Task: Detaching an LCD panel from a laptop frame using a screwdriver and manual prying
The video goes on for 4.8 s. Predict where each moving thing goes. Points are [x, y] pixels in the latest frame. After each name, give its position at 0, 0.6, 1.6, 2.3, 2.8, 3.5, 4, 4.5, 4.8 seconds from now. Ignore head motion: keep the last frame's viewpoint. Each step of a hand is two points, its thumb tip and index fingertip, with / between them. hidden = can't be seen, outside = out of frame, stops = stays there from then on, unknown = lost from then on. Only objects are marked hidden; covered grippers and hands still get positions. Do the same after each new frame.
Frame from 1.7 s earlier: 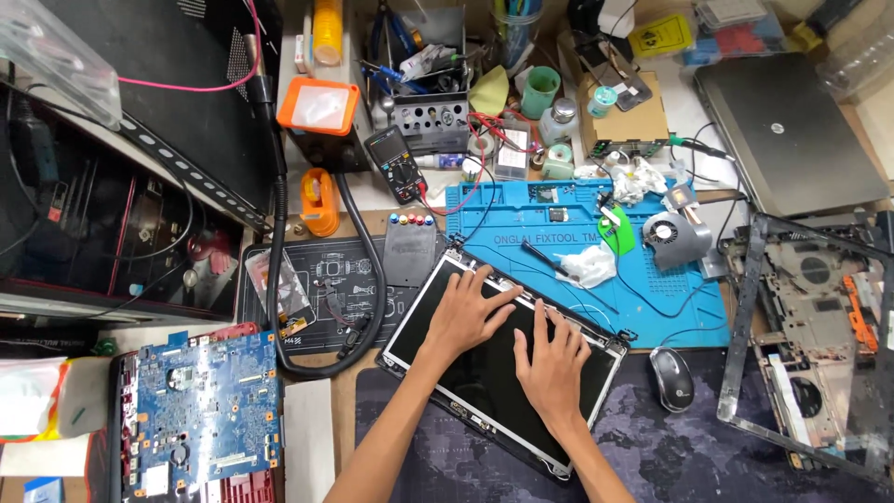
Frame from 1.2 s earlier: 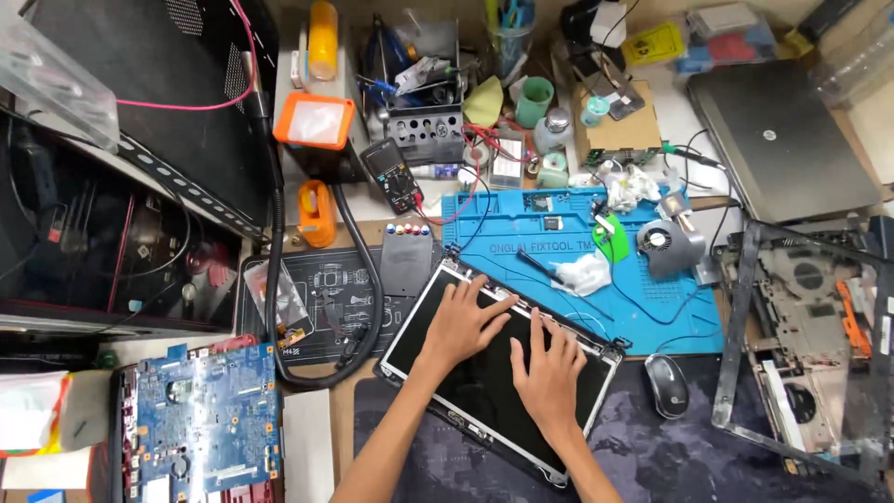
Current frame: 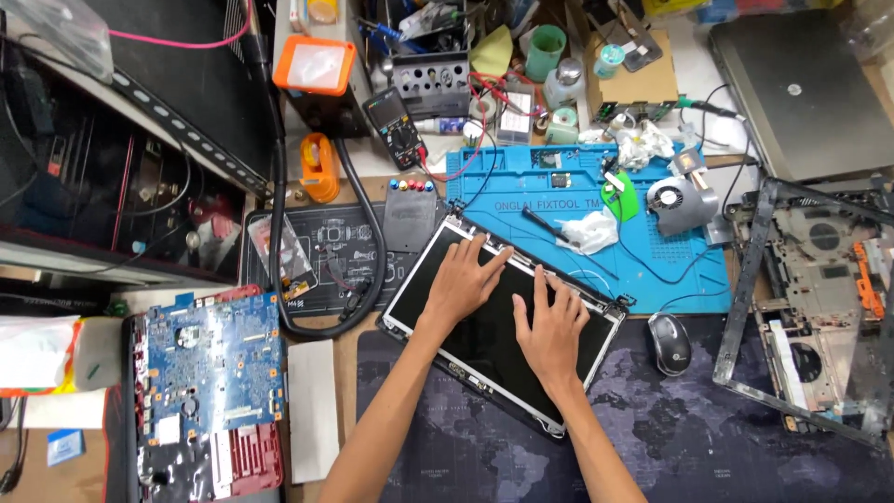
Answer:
black-handled screwdriver: [556, 233] [556, 233] [553, 226] [621, 211] [612, 216] [608, 217] stops
left hand: [504, 267]/[511, 248] [472, 290]/[471, 264] [462, 272]/[457, 245] [463, 268]/[458, 246] [530, 223]/[527, 217] [573, 168]/[575, 163] [575, 155]/[574, 154] [568, 157]/[572, 151] [568, 160]/[568, 154]
right hand: [516, 299]/[538, 271] [517, 301]/[538, 272] [546, 227]/[552, 221] [618, 216]/[623, 214] [606, 227]/[620, 223] stops

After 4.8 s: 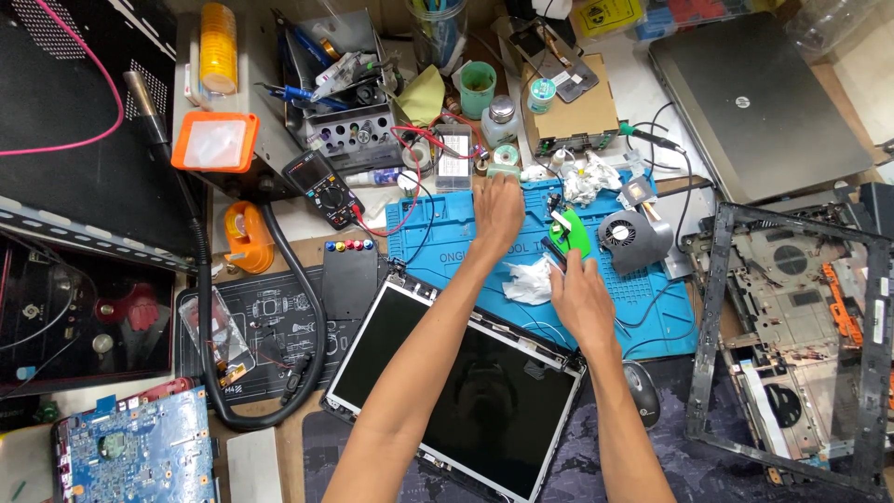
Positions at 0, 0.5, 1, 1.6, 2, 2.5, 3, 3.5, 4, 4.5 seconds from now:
black-handled screwdriver: [557, 257] [559, 256] [560, 256] [562, 259] [565, 263] [500, 312] [499, 313] [502, 317] [505, 318] [487, 317]
left hand: [516, 197]/[514, 192] [512, 199]/[515, 199] [514, 194]/[514, 194] [449, 316]/[453, 311] [418, 340]/[423, 338] [423, 344]/[428, 336] [421, 344]/[430, 335] [423, 348]/[434, 340] [429, 350]/[441, 342] [384, 356]/[379, 336]
right hand: [556, 272]/[567, 262] [555, 272]/[570, 259] [557, 273]/[569, 261] [559, 271]/[571, 262] [565, 273]/[564, 265] [497, 313]/[502, 302] [496, 314]/[503, 301] [502, 316]/[509, 303] [511, 313]/[517, 305] [494, 316]/[511, 295]

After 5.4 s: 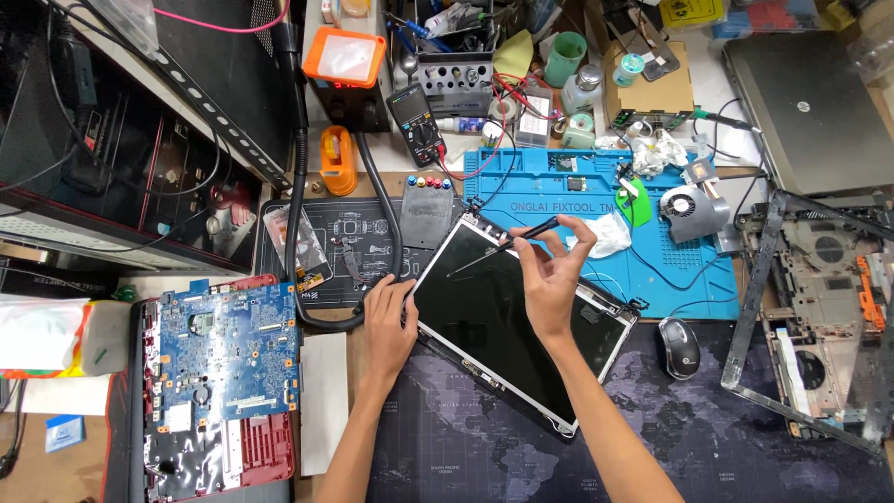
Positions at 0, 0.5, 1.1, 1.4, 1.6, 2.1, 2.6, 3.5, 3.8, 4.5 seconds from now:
black-handled screwdriver: [514, 240] [489, 244] [445, 260] [411, 279] [391, 298] [387, 314] [378, 309] [382, 307] [386, 307] [387, 311]
left hand: [411, 297]/[415, 285] [411, 297]/[414, 284] [393, 303]/[411, 282] [383, 308]/[405, 288] [368, 316]/[391, 299] [379, 317]/[397, 315] [383, 323]/[398, 320] [385, 321]/[399, 320] [384, 320]/[401, 320] [382, 321]/[396, 327]
right hand: [517, 241]/[557, 218] [490, 248]/[527, 220] [447, 261]/[469, 235] [415, 285]/[422, 265] [401, 296]/[406, 277] [394, 318]/[392, 306] [382, 313]/[372, 308] [381, 315]/[379, 306] [385, 316]/[387, 306] [385, 324]/[387, 317]

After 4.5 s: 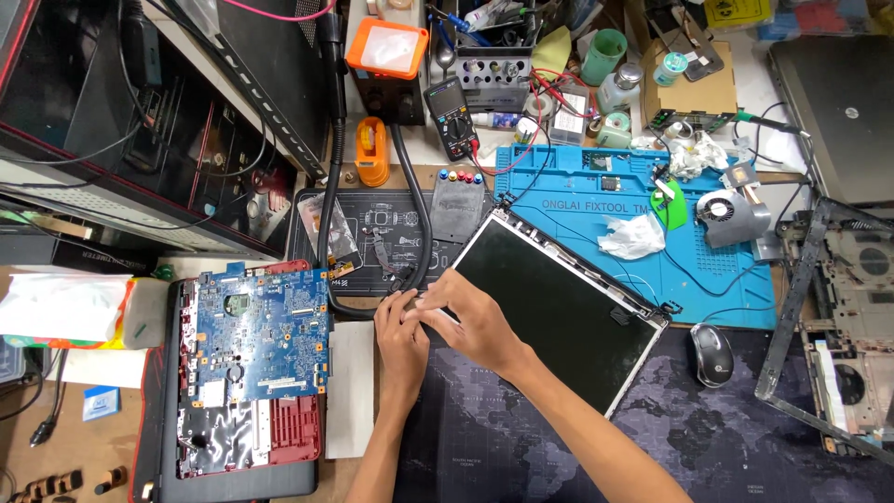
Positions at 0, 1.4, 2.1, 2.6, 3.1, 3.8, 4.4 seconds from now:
laptop LCD panel in its lid: [545, 317] [545, 321] [540, 323] [540, 321] [548, 306] [541, 290] [532, 294]
black-handled screwdriver: [420, 300] [565, 270] [659, 332] [667, 333] [673, 253] [636, 202] [627, 206]
left hand: [409, 312]/[423, 318] [482, 274]/[479, 251] [482, 266]/[479, 245] [480, 259]/[479, 247] [463, 295]/[459, 270] [462, 312]/[448, 284] [454, 310]/[447, 286]
right hand: [418, 313]/[420, 306] [560, 283]/[558, 277] [637, 343]/[665, 328] [637, 341]/[672, 328] [639, 264]/[674, 250] [604, 216]/[624, 212] [595, 219]/[619, 210]

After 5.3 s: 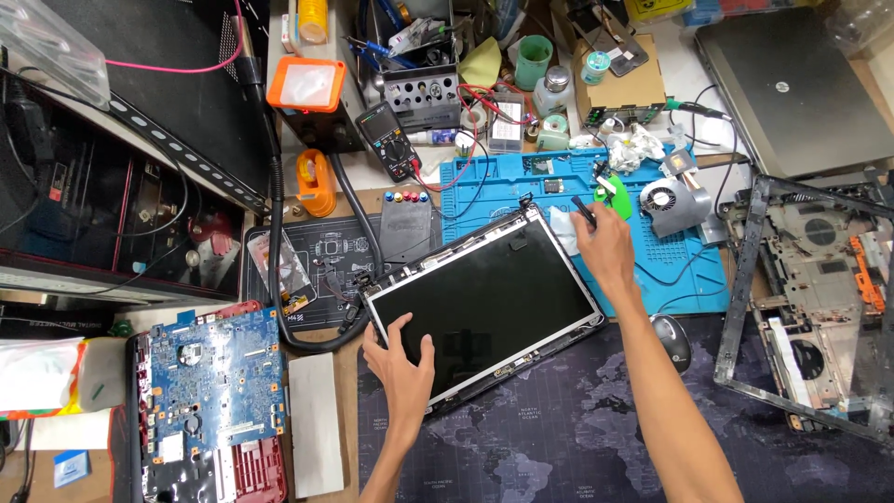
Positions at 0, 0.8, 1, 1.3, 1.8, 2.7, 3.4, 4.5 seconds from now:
left hand: [427, 341]/[414, 320] [483, 255]/[482, 252] [520, 224]/[518, 217] [561, 182]/[562, 177] [556, 164]/[567, 160] [551, 162]/[557, 163] [555, 168]/[555, 170] [497, 244]/[494, 240]

